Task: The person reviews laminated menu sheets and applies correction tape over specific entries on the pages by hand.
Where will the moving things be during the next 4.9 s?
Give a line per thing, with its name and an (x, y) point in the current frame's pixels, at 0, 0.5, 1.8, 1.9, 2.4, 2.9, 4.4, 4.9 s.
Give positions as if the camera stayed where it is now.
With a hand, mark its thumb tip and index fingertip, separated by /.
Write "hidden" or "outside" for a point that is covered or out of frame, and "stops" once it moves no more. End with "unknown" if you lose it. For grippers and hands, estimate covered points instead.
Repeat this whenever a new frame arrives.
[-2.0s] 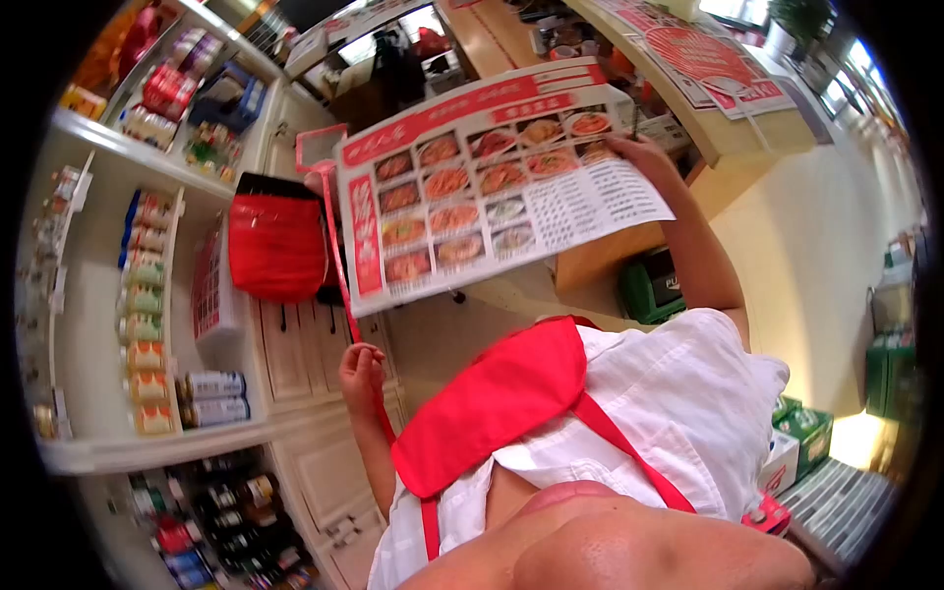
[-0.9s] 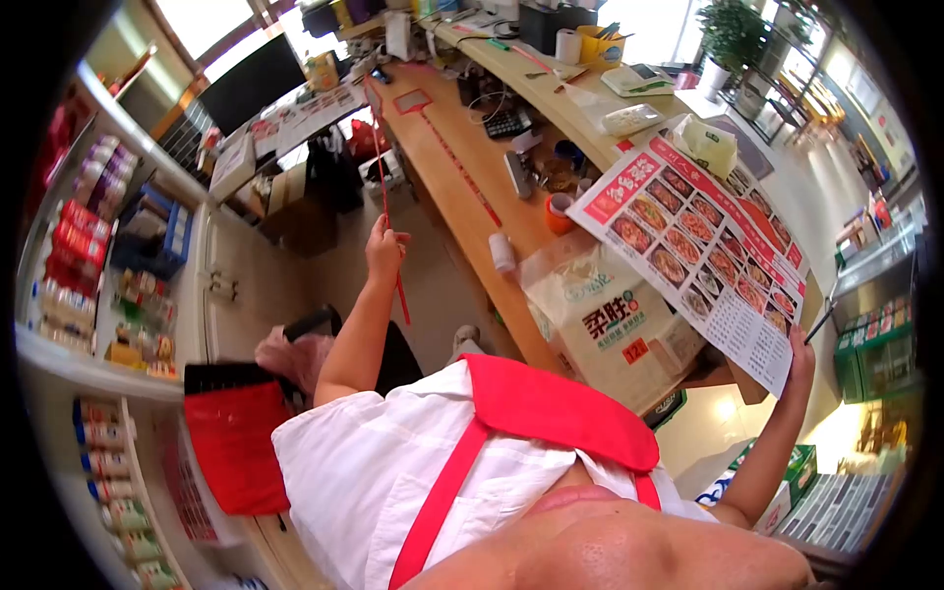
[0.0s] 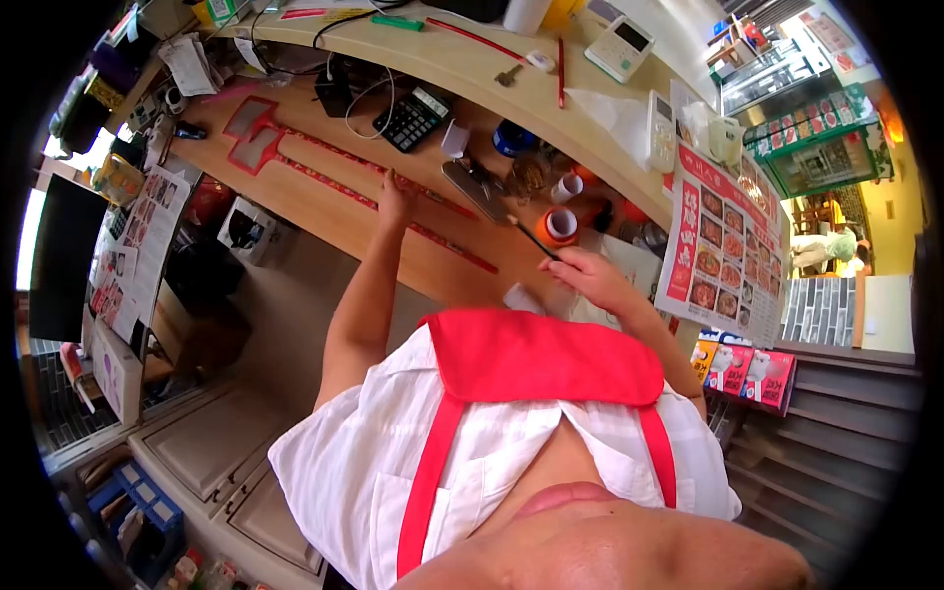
dark green pencil: (537, 242) (553, 98) hidden hidden hidden hidden hidden hidden
red pencil: (475, 38) (475, 38) (475, 38) (475, 38) (465, 32) outside hidden hidden
left hand: (407, 187)/(389, 165) (405, 229)/(404, 206) stops
right hand: (555, 266)/(546, 266) (542, 107)/(524, 106) (567, 54)/(572, 47) (570, 53)/(572, 44) (491, 29)/(495, 21) (489, 4)/outside outside (730, 141)/(731, 128)

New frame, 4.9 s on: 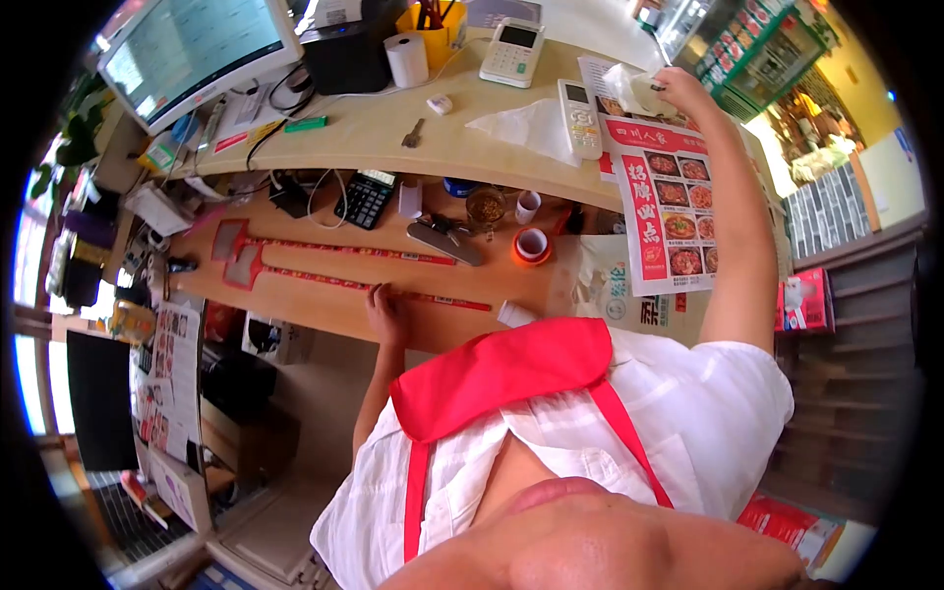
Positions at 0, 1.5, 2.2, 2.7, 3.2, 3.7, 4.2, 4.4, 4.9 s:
red and white picture menu sheet: (681, 206) (742, 257) (704, 186) (696, 170) (694, 168) (703, 170) (688, 161) stops
pale green tissue pack: (646, 93) (514, 82) stops
small white eraser: (440, 103) (704, 188) hidden hidden hidden hidden hidden hidden hidden
round red hand fan: hidden hidden hidden (797, 237) (813, 294) (708, 317) (655, 296) stops
white remote control: (580, 118) (580, 118) (580, 118) (580, 118) (580, 118) (580, 118) (580, 118) (580, 118) (545, 102)
left hand: (395, 298)/(386, 285) (597, 311)/(591, 286) (632, 156)/(612, 131) (612, 153)/(614, 143) (616, 156)/(616, 147) (639, 181)/(632, 151) (615, 173)/(607, 144) (602, 156)/(600, 119) (536, 134)/(548, 105)
right hand: (659, 92)/(654, 79) (712, 207)/(700, 182) (790, 223)/(788, 209) (793, 243)/(789, 241) (811, 372)/(807, 370) (736, 368)/(727, 368) (699, 339)/(693, 336) (713, 335)/(711, 328) (714, 330)/(712, 324)

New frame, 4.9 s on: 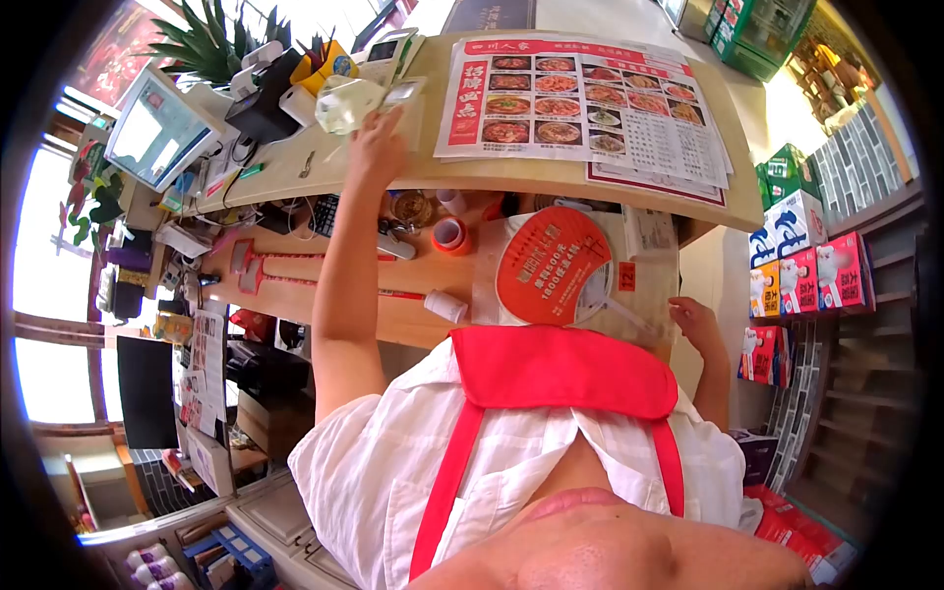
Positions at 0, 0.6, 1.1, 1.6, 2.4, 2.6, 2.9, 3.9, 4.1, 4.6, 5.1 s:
small white eraser: hidden (683, 281) (687, 159) (679, 153) (682, 155) (678, 148) (679, 147) (676, 143) (677, 149) (683, 154) (681, 157)
white remote control: (391, 106) (378, 122) stops
left hand: (392, 137)/(398, 107) (549, 134)/(565, 107) (639, 209)/(659, 162) (643, 207)/(660, 161) (633, 205)/(669, 163) stops
right hand: (672, 312)/(673, 304) (683, 291)/(674, 268) (685, 160)/(683, 141) (679, 156)/(677, 140) (680, 158)/(681, 145) (677, 150)/(678, 140) (678, 148)/(679, 136) (675, 144)/(676, 132) (676, 152)/(677, 141) (681, 157)/(681, 145) (678, 159)/(676, 147)

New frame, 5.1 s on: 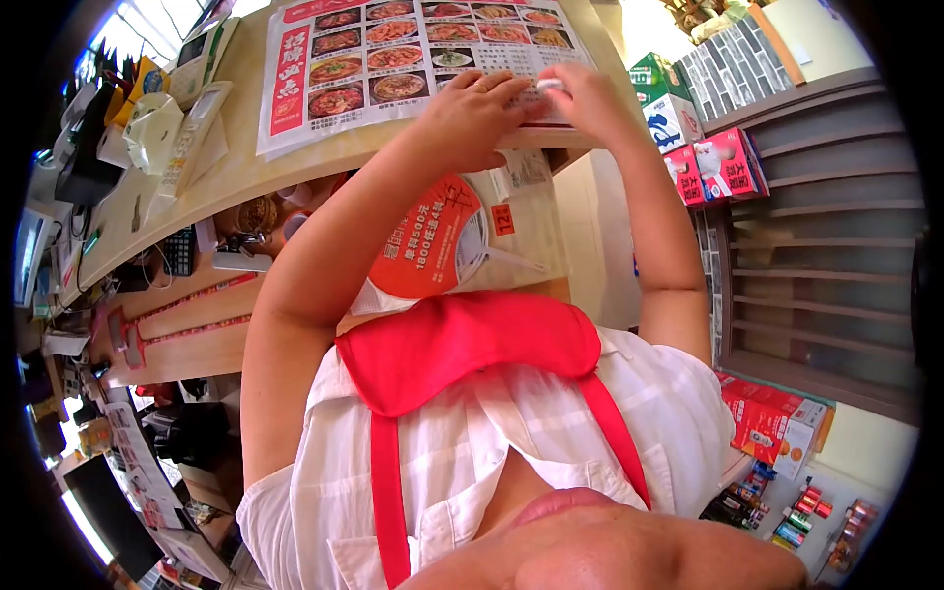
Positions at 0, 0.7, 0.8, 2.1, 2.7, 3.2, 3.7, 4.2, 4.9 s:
right hand: (548, 88)/(544, 76) (545, 98)/(542, 83) (553, 91)/(551, 77) (559, 95)/(561, 82) (554, 94)/(559, 81) (561, 93)/(567, 80) (550, 80)/(554, 66) (540, 78)/(545, 67) (536, 67)/(542, 53)

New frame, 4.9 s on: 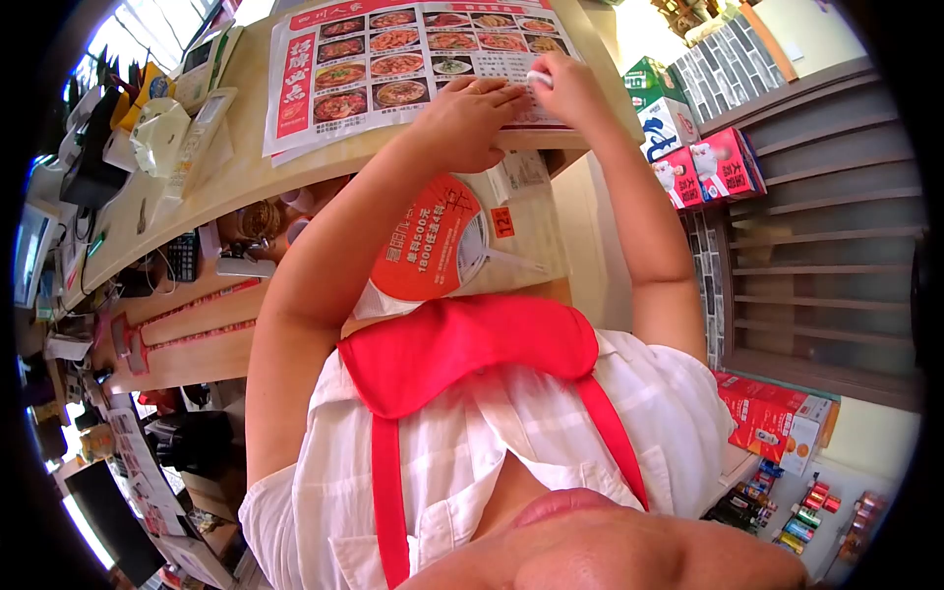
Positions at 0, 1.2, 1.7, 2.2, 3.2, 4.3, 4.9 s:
small white eraser: (540, 78) (608, 48) (612, 77) (600, 48) (606, 59) (584, 83) (587, 81)
left hand: (495, 142)/(523, 95) (507, 147)/(530, 85) (518, 127)/(513, 67) (511, 116)/(497, 60) (482, 72)/(467, 67) (559, 153)/(573, 96) (552, 152)/(573, 96)
right hand: (531, 71)/(537, 58) (603, 46)/(604, 43) (606, 65)/(607, 71) (599, 38)/(587, 40) (596, 64)/(596, 55) (584, 80)/(586, 69) (583, 80)/(586, 71)

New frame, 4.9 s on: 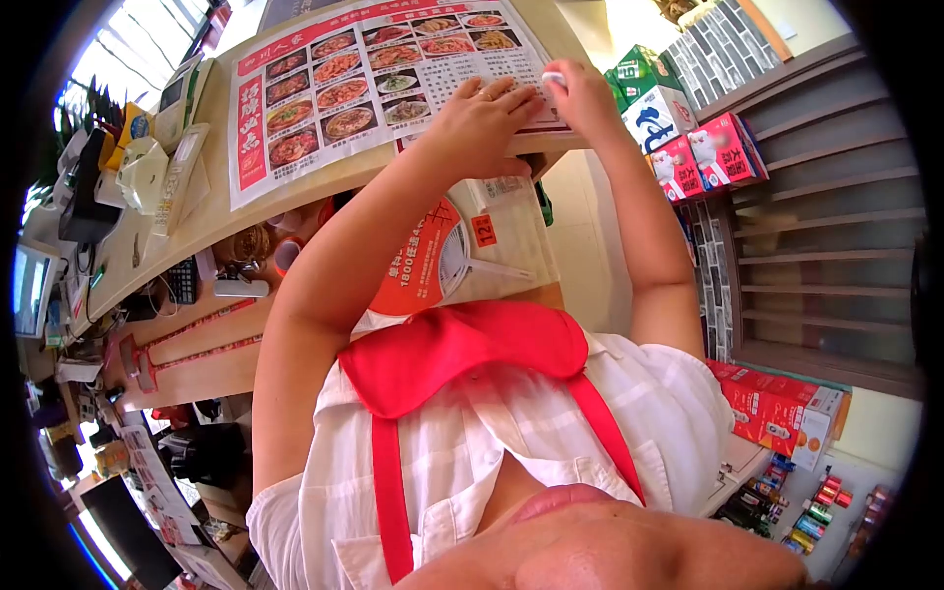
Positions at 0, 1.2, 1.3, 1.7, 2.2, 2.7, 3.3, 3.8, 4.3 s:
small white eraser: (553, 78) (555, 81) (548, 84) (555, 76) (557, 71) (533, 50) (539, 47) (534, 52) (533, 43)
right hand: (549, 78)/(551, 68) (551, 82)/(551, 72) (543, 86)/(542, 74) (548, 79)/(549, 66) (553, 76)/(555, 67) (530, 47)/(534, 38) (536, 47)/(540, 40) (529, 47)/(531, 40) (528, 46)/(532, 38)

